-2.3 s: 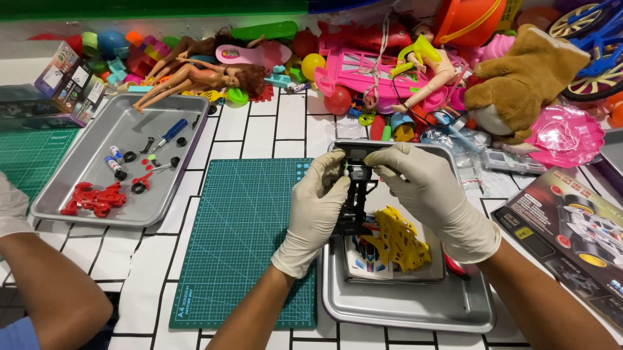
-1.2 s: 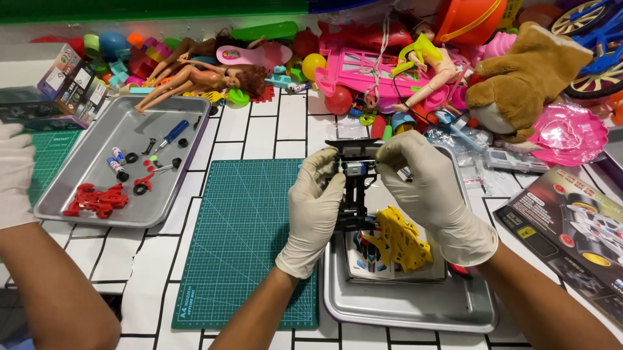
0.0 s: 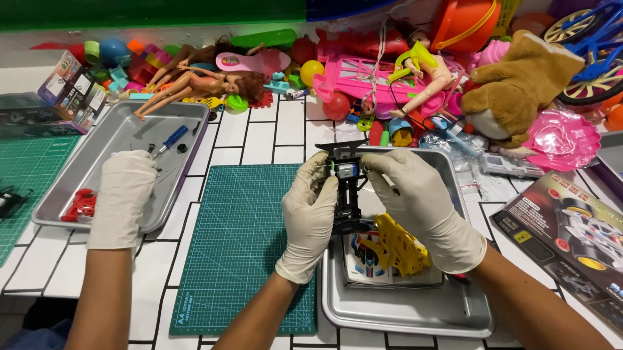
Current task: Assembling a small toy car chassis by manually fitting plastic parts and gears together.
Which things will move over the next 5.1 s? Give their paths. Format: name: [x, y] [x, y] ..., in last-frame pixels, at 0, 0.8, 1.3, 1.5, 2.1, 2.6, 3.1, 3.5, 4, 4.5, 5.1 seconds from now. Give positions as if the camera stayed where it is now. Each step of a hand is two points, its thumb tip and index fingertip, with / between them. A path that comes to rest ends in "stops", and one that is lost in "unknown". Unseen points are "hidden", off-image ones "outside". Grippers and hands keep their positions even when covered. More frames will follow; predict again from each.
black toy car chassis: [346, 190] [354, 195] [355, 195] [356, 193] [355, 193] [355, 193] [353, 192] [351, 191] [334, 184] [328, 181] [337, 184]
left hand: [338, 178]/[325, 155] [344, 182]/[331, 156] [349, 186]/[339, 159] [351, 188]/[342, 157] [346, 185]/[337, 157] [346, 186]/[336, 160] [341, 184]/[332, 158] [338, 183]/[330, 155] [323, 176]/[312, 153] [314, 175]/[302, 150] [326, 175]/[316, 151]
right hand: [368, 169]/[363, 158] [376, 166]/[373, 165] [378, 170]/[376, 170] [377, 171]/[376, 170] [376, 170]/[374, 172] [377, 169]/[374, 172] [376, 169]/[373, 171] [377, 168]/[373, 165] [361, 208]/[353, 207] [366, 197]/[350, 188] [372, 169]/[364, 154]

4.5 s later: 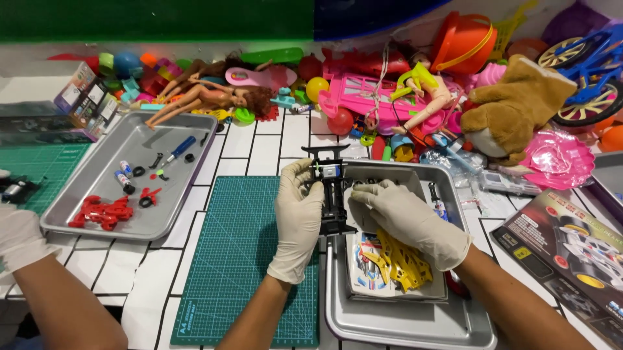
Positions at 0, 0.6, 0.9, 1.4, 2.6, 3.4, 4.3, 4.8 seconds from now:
black toy car chassis: [332, 192] [341, 194] [347, 197] [349, 199] [349, 200] [351, 203] [346, 191] [373, 188]
small black wheel: hidden [370, 179] [371, 178] [372, 176] [371, 179] [369, 184] [361, 179] [356, 161]
left hand: [319, 185]/[308, 161] [330, 185]/[322, 162] [337, 187]/[330, 165] [338, 190]/[332, 166] [337, 191]/[334, 169] [342, 192]/[338, 172] [343, 188]/[316, 161] [334, 181]/[327, 160]
right hand: [368, 209]/[353, 199] [375, 181]/[367, 166] [372, 180]/[369, 163] [371, 177]/[367, 161] [369, 179]/[365, 166] [370, 181]/[369, 168] [360, 197]/[361, 177] [381, 182]/[374, 168]

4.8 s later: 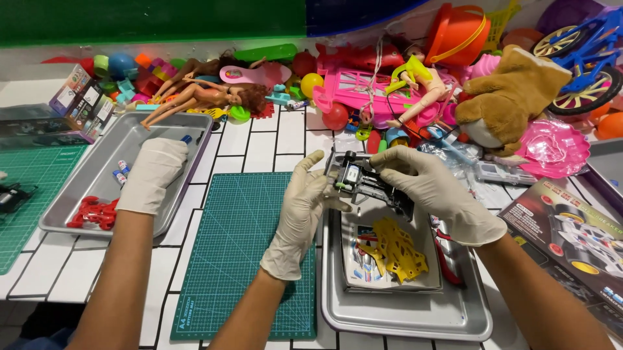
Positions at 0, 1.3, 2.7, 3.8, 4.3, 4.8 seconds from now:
black toy car chassis: [368, 184] [311, 163] [322, 161] stops
small black wheel: [350, 157] [297, 176] [306, 175] stops
left hand: [328, 178]/[322, 157] [326, 177]/[322, 158] [325, 175]/[325, 165] [320, 176]/[322, 171] stops
right hand: [376, 177]/[369, 163] [348, 189]/[348, 177] [358, 189]/[348, 179] [359, 186]/[350, 177] [356, 187]/[350, 180] [353, 188]/[347, 184]

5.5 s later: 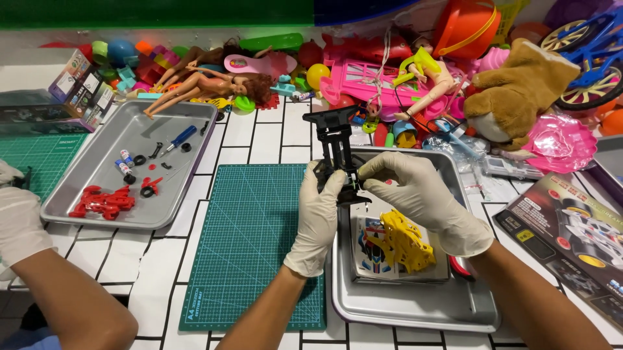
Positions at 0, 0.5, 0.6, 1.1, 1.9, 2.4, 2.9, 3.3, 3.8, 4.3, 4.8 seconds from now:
right hand: [365, 183]/[360, 174] [373, 180]/[374, 167] [379, 173]/[379, 160] [399, 158]/[371, 129] [380, 176]/[378, 170] [365, 183]/[364, 180] [383, 193]/[387, 186] [389, 191]/[393, 188] [384, 190]/[389, 181] [380, 193]/[380, 184] [363, 179]/[362, 175]

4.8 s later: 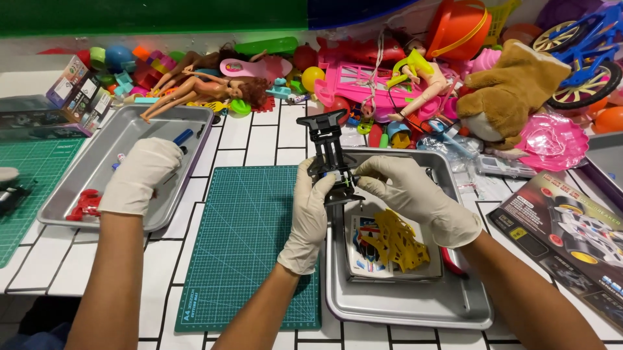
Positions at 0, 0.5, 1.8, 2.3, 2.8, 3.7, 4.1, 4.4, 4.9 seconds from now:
black toy car chassis: [330, 158] [334, 158] [328, 150] [339, 153] [343, 156] [319, 156] [310, 163] [298, 163] [395, 172]
small black wheel: [354, 181] [361, 181] [360, 166] [364, 164] [362, 163] [350, 170] [346, 171] [345, 170] hidden
left hand: [341, 176]/[336, 163] [340, 178]/[331, 164] [346, 174]/[324, 158] [355, 183]/[334, 158] [355, 181]/[333, 152] [335, 169]/[325, 158] [329, 161]/[317, 156] [312, 162]/[302, 152] [370, 196]/[376, 168]
right hand: [357, 180]/[356, 176] [376, 181]/[376, 174] [350, 180]/[357, 157] [362, 173]/[365, 156] [363, 175]/[362, 161] [409, 209]/[407, 197] [386, 178]/[378, 167] [350, 199]/[340, 198] [420, 119]/[406, 118]

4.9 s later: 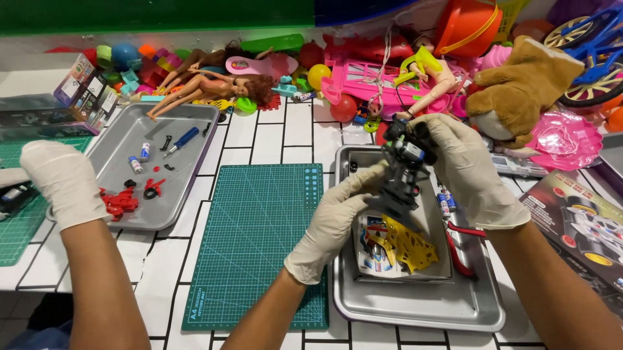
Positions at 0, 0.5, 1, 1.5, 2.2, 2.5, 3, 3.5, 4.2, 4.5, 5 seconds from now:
black toy car chassis: [403, 170] [381, 219] [369, 197] [368, 189] [368, 185] [369, 185] [366, 184] [360, 193] [354, 177] [362, 183] [364, 184]
left hand: [378, 194]/[384, 166] [381, 187]/[378, 171] [353, 171]/[353, 166] [357, 170]/[353, 165] [361, 175]/[352, 163] [365, 180]/[355, 164] [362, 174]/[351, 162] [349, 173]/[348, 163] [369, 185]/[329, 137] [375, 192]/[348, 142] [384, 201]/[360, 147]
right hand: [430, 116]/[415, 115] [376, 171]/[368, 167] [379, 172]/[377, 152] [371, 165]/[379, 141] [377, 164]/[380, 144] [380, 166]/[380, 151] [379, 163]/[379, 147] [383, 159]/[371, 145] [362, 194]/[367, 168] [365, 203]/[369, 157] [365, 201]/[361, 151]

